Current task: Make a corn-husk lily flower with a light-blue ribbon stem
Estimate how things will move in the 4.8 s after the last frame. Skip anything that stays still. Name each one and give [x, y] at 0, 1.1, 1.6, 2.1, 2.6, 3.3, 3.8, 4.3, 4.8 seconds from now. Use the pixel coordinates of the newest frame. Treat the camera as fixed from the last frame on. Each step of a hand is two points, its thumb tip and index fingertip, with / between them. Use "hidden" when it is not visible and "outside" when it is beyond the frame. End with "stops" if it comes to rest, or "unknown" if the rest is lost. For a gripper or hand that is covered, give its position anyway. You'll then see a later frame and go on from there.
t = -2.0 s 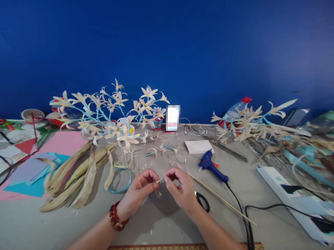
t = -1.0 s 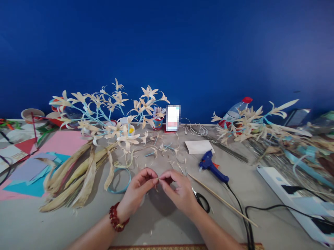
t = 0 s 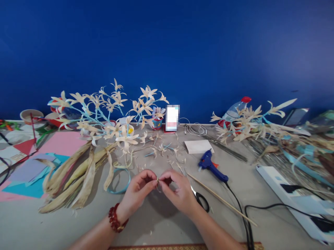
right hand: [162, 182]/[160, 183] [161, 182]/[159, 183] [163, 182]/[160, 183] [160, 183]/[158, 176] [161, 183]/[159, 183] [160, 183]/[160, 185] [161, 181]/[160, 183] stops

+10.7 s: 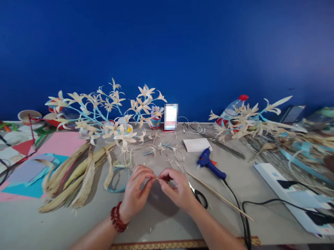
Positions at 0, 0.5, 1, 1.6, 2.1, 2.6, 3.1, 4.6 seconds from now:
small twisted corn-husk piece: [157, 178] [157, 176] [156, 177] [154, 181] [156, 175] [150, 173] [154, 172] [155, 171]
left hand: [152, 178]/[156, 180] [153, 177]/[156, 178] [153, 178]/[155, 179] [151, 179]/[154, 176] [154, 179]/[158, 179] [146, 172]/[149, 176] [149, 173]/[153, 174] [151, 174]/[154, 172]
right hand: [161, 181]/[160, 183] [159, 176]/[159, 179] [156, 179]/[159, 181] [163, 176]/[163, 178] [159, 174]/[157, 177] [156, 182]/[149, 177] [162, 173]/[156, 173] [163, 169]/[157, 171]

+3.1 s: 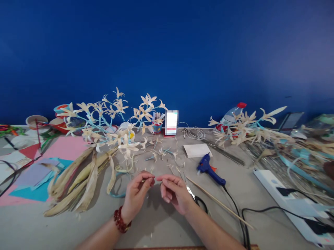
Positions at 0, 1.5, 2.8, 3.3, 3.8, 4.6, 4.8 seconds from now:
small twisted corn-husk piece: [155, 178] [156, 178] [157, 181] [155, 182] [161, 185] [159, 184] [158, 182]
right hand: [162, 180]/[157, 179] [163, 176]/[158, 177] [159, 182]/[160, 183] [158, 184]/[159, 185] [165, 177]/[164, 178] [181, 166]/[179, 167] [182, 168]/[179, 168]

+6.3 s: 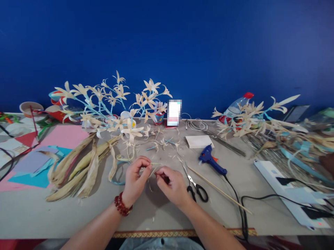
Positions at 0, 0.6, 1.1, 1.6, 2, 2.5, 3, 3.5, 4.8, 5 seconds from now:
small twisted corn-husk piece: [154, 163] [156, 165] [156, 164] [156, 164] [157, 164] [158, 165] [158, 166] stops

